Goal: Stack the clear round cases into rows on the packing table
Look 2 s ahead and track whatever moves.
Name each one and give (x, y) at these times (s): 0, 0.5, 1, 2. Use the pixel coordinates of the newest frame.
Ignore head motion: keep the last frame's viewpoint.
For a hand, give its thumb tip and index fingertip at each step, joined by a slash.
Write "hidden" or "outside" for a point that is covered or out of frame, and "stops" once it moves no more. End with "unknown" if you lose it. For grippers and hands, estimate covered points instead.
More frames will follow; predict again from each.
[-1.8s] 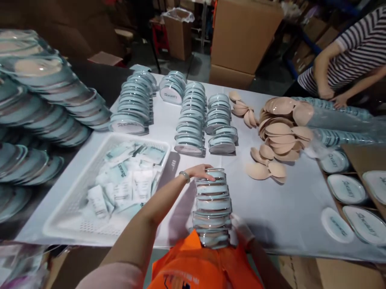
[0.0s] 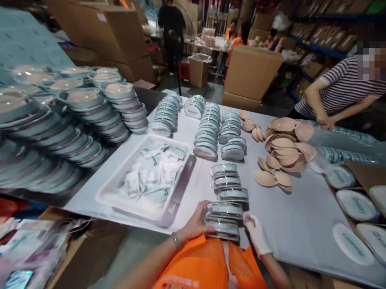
row of clear round cases: (227, 202) (227, 206) (227, 204) (223, 191)
left hand: (215, 229)/(213, 206) (212, 239)/(212, 221) (216, 239)/(215, 219) (217, 228)/(209, 205)

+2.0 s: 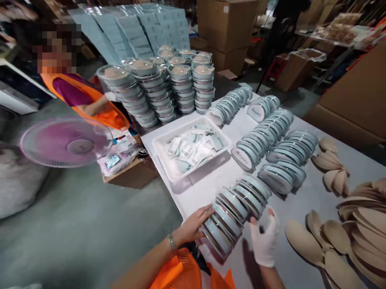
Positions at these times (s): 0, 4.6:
row of clear round cases: (235, 210) (258, 144)
left hand: (207, 237)/(214, 210) (251, 167)/(261, 149)
right hand: (249, 215)/(263, 207) (268, 121)/(270, 124)

